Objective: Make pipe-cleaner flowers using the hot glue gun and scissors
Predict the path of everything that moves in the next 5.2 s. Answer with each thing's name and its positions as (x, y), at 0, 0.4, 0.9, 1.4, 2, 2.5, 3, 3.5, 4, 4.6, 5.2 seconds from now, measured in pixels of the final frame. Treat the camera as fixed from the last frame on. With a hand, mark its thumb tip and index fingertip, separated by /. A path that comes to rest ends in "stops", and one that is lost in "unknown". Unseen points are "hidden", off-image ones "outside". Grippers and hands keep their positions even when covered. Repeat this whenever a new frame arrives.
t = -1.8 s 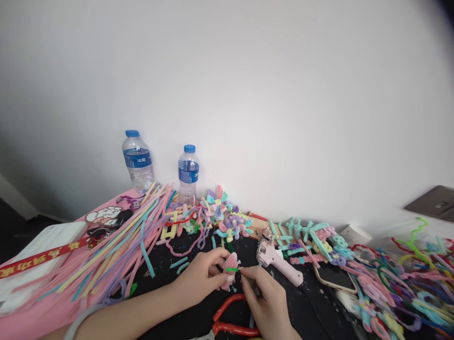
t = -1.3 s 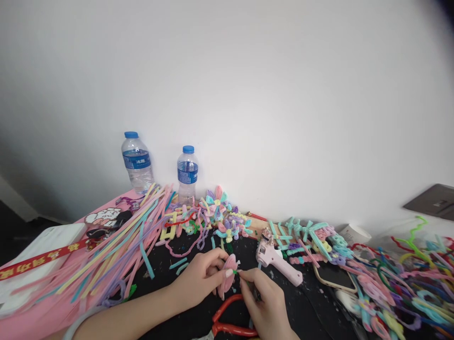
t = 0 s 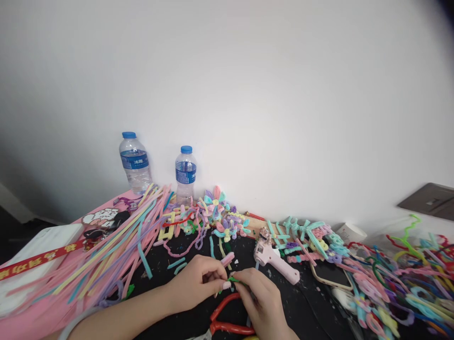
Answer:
pink pipe-cleaner bundle with green tie: (225, 263) (227, 268) (227, 270) (229, 271) (228, 278) (227, 277) (224, 277) (222, 289) (222, 307) (225, 309) (224, 310)
left hand: (231, 283)/(226, 290) (226, 270)/(228, 266) (230, 270)/(229, 268) (231, 271)/(231, 267) (230, 269)/(226, 275) (228, 263)/(228, 273) (227, 261)/(227, 273) (230, 272)/(222, 285) (232, 295)/(228, 283) (231, 299)/(228, 285) (232, 299)/(228, 285)
right hand: (239, 283)/(231, 281) (245, 277)/(239, 279) (248, 275)/(248, 292) (245, 279)/(244, 292) (244, 285)/(242, 300) (241, 287)/(236, 300) (237, 288)/(228, 294) (233, 288)/(229, 298) (231, 289)/(230, 297) (234, 286)/(233, 294) (236, 286)/(233, 290)

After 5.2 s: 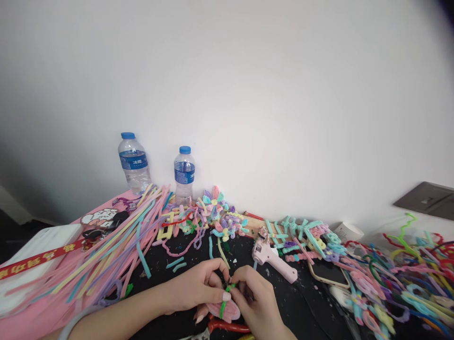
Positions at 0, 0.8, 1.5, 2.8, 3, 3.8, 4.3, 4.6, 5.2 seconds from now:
pink pipe-cleaner bundle with green tie: (223, 308) (225, 298) (225, 289) (224, 285) (224, 285) (226, 282) (225, 278) (225, 273) (225, 270)
left hand: (230, 297)/(226, 283) (230, 287)/(226, 287) (228, 279)/(226, 278) (230, 277)/(227, 277) (229, 279)/(227, 279) (229, 284)/(229, 278) (230, 283)/(230, 277) (228, 277)/(228, 272) (227, 269)/(229, 264)

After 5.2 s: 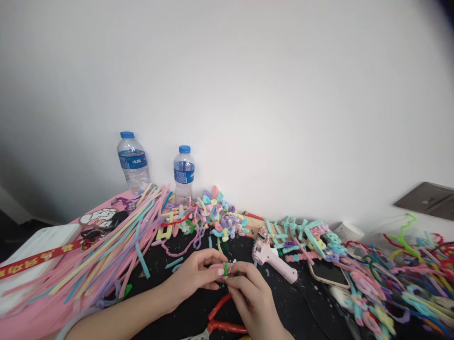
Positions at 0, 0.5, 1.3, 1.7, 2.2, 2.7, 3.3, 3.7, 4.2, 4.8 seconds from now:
pink pipe-cleaner bundle with green tie: (225, 270) (223, 270) (225, 278) stops
left hand: (227, 269)/(228, 264) (226, 263)/(223, 260) (229, 279)/(226, 272) (230, 278)/(226, 272) (229, 280)/(226, 275) (230, 276)/(227, 276) stops
right hand: (231, 284)/(224, 285) (237, 286)/(226, 276) (230, 286)/(233, 293) stops

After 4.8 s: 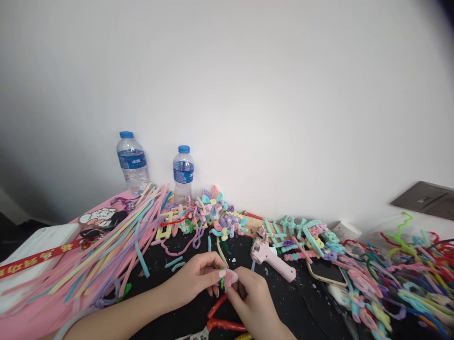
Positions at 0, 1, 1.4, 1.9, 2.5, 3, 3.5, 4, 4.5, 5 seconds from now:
pink pipe-cleaner bundle with green tie: (224, 279) (225, 272) (224, 275) (224, 271) (216, 250) (216, 250) (214, 249) (213, 245) (213, 241) (213, 245)
red and yellow handled scissors: (211, 323) (211, 323) (211, 323) (211, 323) (211, 323) (211, 323) (212, 324) (211, 324) (212, 333) (228, 294)
left hand: (228, 271)/(228, 276) (229, 291)/(229, 272) (230, 291)/(228, 279) (228, 268)/(229, 273) (217, 245)/(218, 248) (216, 245)/(218, 250) (214, 243)/(216, 249) (213, 238)/(217, 239) (216, 243)/(218, 237) (217, 245)/(221, 245)
right hand: (228, 281)/(232, 294) (232, 279)/(229, 281) (231, 284)/(233, 293) (232, 281)/(232, 289) (252, 267)/(245, 254) (262, 264)/(253, 246) (232, 313)/(224, 315) (219, 314)/(222, 316) (227, 323)/(225, 328) (227, 316)/(234, 306)

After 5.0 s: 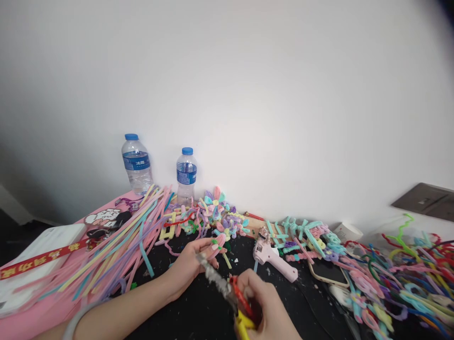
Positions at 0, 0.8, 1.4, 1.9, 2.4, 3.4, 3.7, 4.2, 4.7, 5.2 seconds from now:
red and yellow handled scissors: (231, 294) (243, 264) (243, 266) (243, 268) (248, 265) (242, 268) (242, 269) (247, 263) (242, 266) (243, 265)
left hand: (221, 245)/(223, 245) (219, 245)/(221, 252) (220, 248)/(221, 257) (222, 250)/(223, 259) (222, 247)/(226, 250) (222, 250)/(224, 251) (222, 249)/(225, 252) (221, 247)/(225, 247) (223, 250)/(225, 250) (221, 249)/(225, 251)
right hand: (231, 315)/(237, 305) (251, 278)/(249, 264) (247, 279)/(246, 264) (249, 282)/(247, 270) (250, 277)/(251, 275) (248, 281)/(247, 270) (248, 281)/(246, 273) (249, 275)/(250, 266) stops

